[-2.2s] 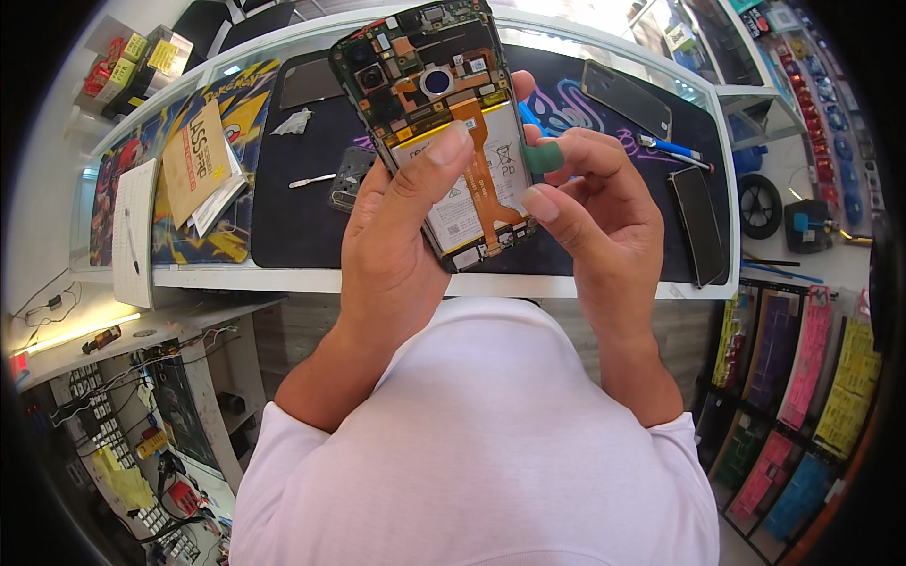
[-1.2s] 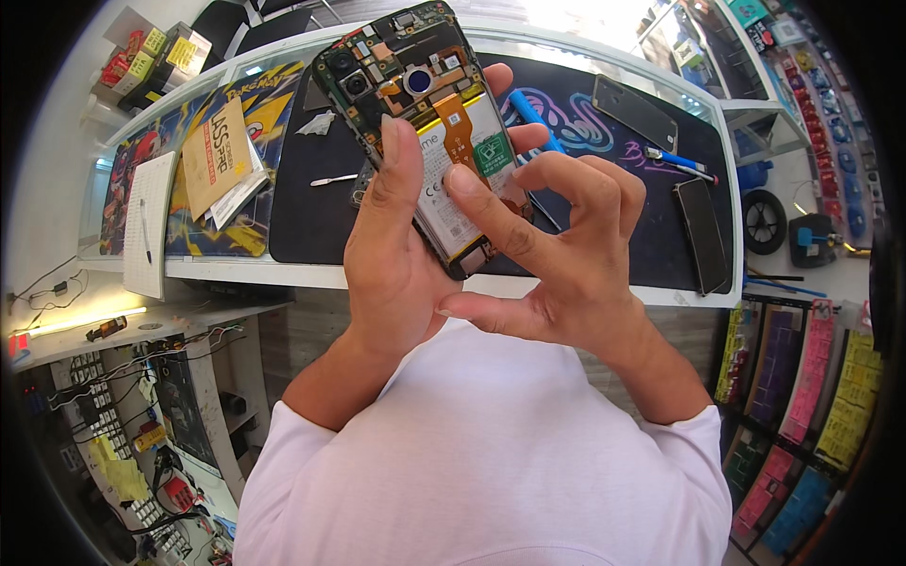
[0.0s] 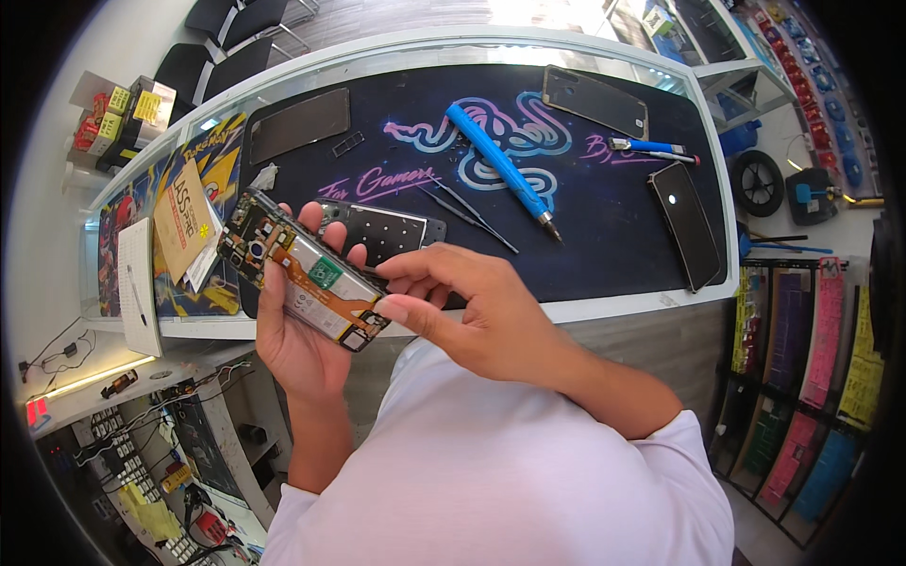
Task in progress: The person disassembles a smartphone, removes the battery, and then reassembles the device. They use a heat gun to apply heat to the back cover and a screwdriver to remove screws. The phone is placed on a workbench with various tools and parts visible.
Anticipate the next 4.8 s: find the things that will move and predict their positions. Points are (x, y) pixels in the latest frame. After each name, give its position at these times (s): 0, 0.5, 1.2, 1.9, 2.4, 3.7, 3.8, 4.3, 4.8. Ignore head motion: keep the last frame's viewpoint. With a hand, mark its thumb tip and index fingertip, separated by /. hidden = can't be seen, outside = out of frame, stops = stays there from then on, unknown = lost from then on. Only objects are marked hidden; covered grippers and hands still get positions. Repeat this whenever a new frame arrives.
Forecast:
opened smartphone body: (306, 272) (259, 286) (275, 260) (258, 304) (296, 281) (260, 286) (269, 287) (285, 278) (288, 272)
black tweezers: (470, 215) (457, 207) (573, 185) hidden hidden hidden hidden (516, 191) (516, 191)
left hand: (257, 271)/(281, 211) (221, 290)/(232, 241) (237, 261)/(255, 212) (225, 309)/(238, 258) (262, 278)/(287, 225) (219, 292)/(235, 236) (227, 293)/(245, 233) (241, 283)/(264, 224) (244, 278)/(268, 219)
right hand: (399, 305)/(393, 272) (478, 222)/(485, 206) (584, 195)/(592, 181) (416, 194)/(419, 185) (475, 154)/(482, 153) (444, 175)/(432, 179) (454, 167)/(428, 171) (493, 174)/(441, 191) (491, 187)/(440, 204)

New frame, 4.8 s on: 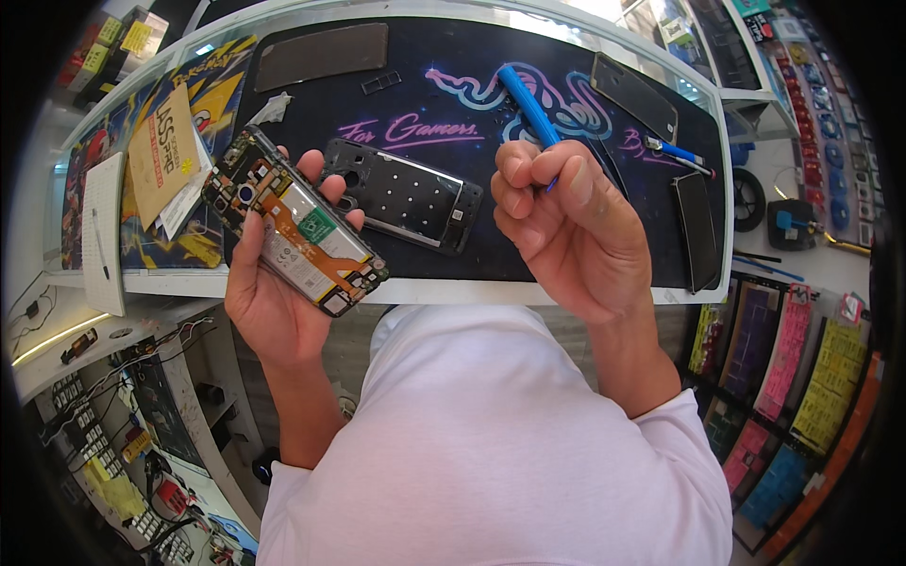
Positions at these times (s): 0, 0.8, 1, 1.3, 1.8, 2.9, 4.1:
opened smartphone body: (294, 221) (282, 227) (277, 228) (280, 221) (297, 220) (270, 248) (213, 441)
black SIM card tray: (381, 82) (381, 82) (381, 82) (381, 82) (381, 82) (379, 83) (468, 36)
tiny black phone button strip: hidden hidden hidden (523, 103) (556, 131) hidden hidden
left hand: (238, 224)/(276, 154) (230, 230)/(267, 164) (228, 234)/(261, 167) (229, 225)/(263, 159) (245, 218)/(285, 150) (222, 251)/(250, 188) (198, 453)/(182, 413)
right hand: (589, 163)/(527, 167) (445, 97)/(448, 84) (448, 97)/(455, 95) (540, 93)/(506, 109) (581, 127)/(558, 120) (413, 88)/(412, 69) (511, 4)/(520, 40)

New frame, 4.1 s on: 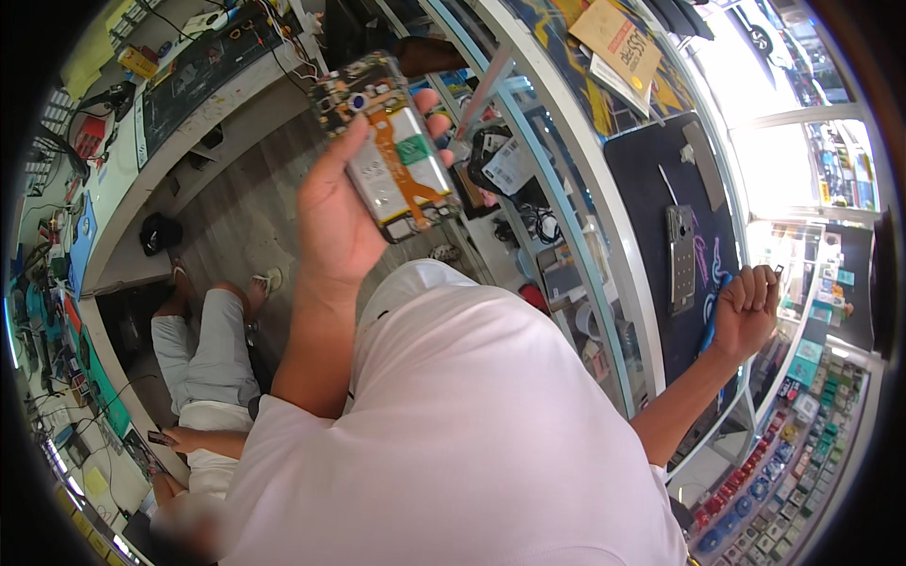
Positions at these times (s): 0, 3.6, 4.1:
opened smartphone body: (385, 146) (689, 220) (708, 222)
black phone back housing with blue rim: (681, 259) (717, 239) (720, 224)
black SIM card tray: (777, 275) hidden (710, 325)
left hand: (352, 122)/(412, 88) (688, 148)/(710, 208) (721, 184)/(728, 207)
right hand: (777, 274)/(771, 287) (685, 276)/(712, 256) (674, 252)/(719, 237)

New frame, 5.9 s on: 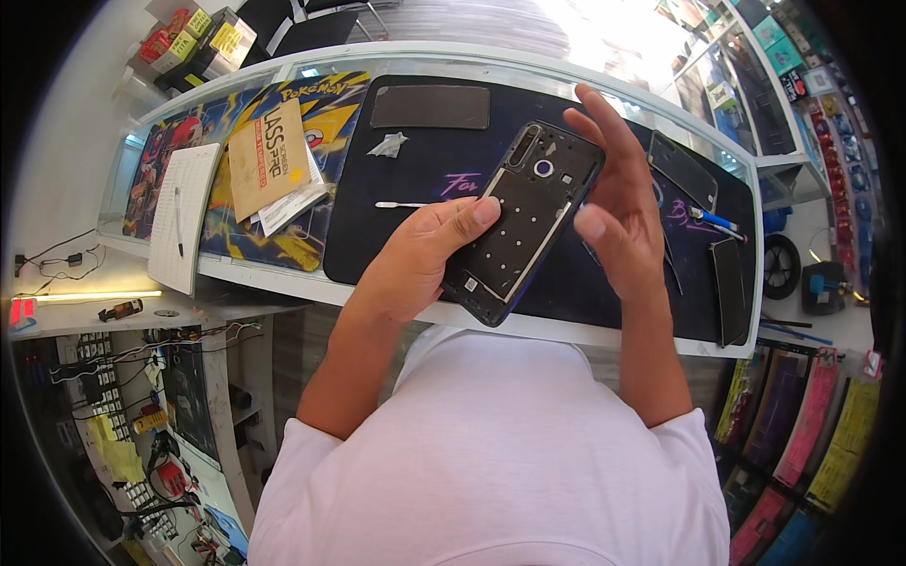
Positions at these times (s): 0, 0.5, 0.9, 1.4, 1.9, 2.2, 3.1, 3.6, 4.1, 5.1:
opened smartphone body: (520, 222) (543, 229) (512, 259) (503, 263) (496, 267) (503, 277) (462, 159) (490, 252) (497, 264) (494, 240)
black phone back housing with blue rim: (520, 222) (543, 222) (512, 252) (503, 257) (496, 260) (503, 269) (462, 159) (490, 244) (497, 258) (494, 233)
left hand: (486, 193)/(515, 223) (461, 226)/(514, 200) (457, 238)/(483, 218) (477, 252)/(483, 225) (477, 257)/(487, 228) (490, 277)/(502, 242) (438, 191)/(434, 162) (469, 260)/(470, 226) (476, 271)/(467, 234) (431, 241)/(437, 211)
right hand: (582, 200)/(572, 120) (596, 227)/(592, 199) (556, 241)/(555, 212) (561, 247)/(552, 221) (560, 237)/(545, 217) (569, 253)/(558, 232) (516, 218)/(518, 171) (546, 251)/(529, 221) (550, 265)/(544, 233) (555, 242)/(553, 202)

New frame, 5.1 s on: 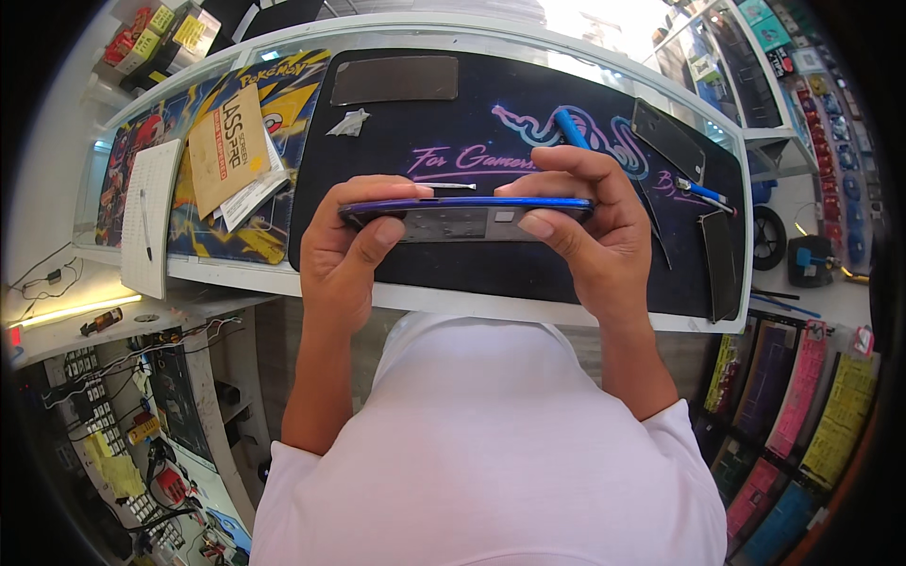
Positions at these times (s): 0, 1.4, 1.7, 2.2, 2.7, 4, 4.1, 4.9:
opened smartphone body: (464, 219) (454, 238) (460, 210) (472, 213) (444, 187) (297, 232) (284, 253) (365, 227)
black phone back housing with blue rim: (464, 212) (454, 231) (460, 206) (472, 208) (444, 187) (297, 232) (284, 253) (365, 227)
left hand: (394, 226)/(400, 192) (355, 255)/(360, 207) (376, 252)/(385, 209) (442, 209)/(439, 175) (422, 200)/(446, 168) (277, 257)/(340, 166) (243, 267)/(331, 185) (280, 235)/(437, 166)
right hand: (533, 219)/(530, 175) (529, 252)/(543, 158) (525, 240)/(527, 188) (520, 220)/(522, 175) (475, 246)/(471, 236) (542, 190)/(536, 173) (555, 217)/(552, 199) (576, 230)/(564, 200)

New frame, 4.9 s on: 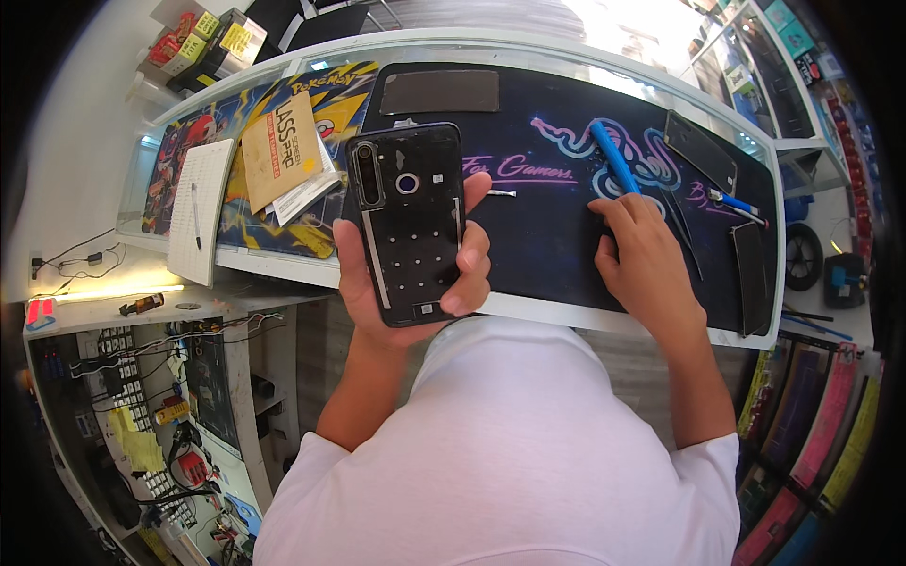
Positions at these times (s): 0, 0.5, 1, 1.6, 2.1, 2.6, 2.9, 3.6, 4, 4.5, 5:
opened smartphone body: (411, 224) (449, 234) (541, 205) (606, 217) (600, 239) (586, 224) (606, 241) (610, 277) (616, 286) (611, 254) (577, 260)
black phone back housing with blue rim: (411, 224) (449, 234) (547, 206) (606, 217) (598, 239) (586, 224) (601, 241) (604, 278) (611, 287) (611, 254) (574, 260)
black SIM card tray: hidden hidden (498, 143) (528, 150) (543, 155) (544, 151) (559, 179) (570, 217) (570, 224) hidden hidden
left hand: (333, 226)/(478, 172) (458, 202)/(518, 187) (507, 151)/(531, 158) (537, 163)/(533, 130) (535, 143)/(521, 124) (532, 145)/(539, 148) (537, 189)/(554, 169) (525, 214)/(558, 210) (538, 216)/(571, 209) (538, 177)/(548, 183) (530, 162)/(557, 135)
right hand: (610, 238)/(599, 209) (572, 213)/(571, 193) (601, 223)/(560, 159) (642, 174)/(592, 169) (629, 195)/(584, 183) (625, 187)/(582, 165) (627, 194)/(588, 193) (625, 212)/(582, 204) (628, 222)/(578, 215) (638, 212)/(621, 176) (602, 205)/(574, 166)

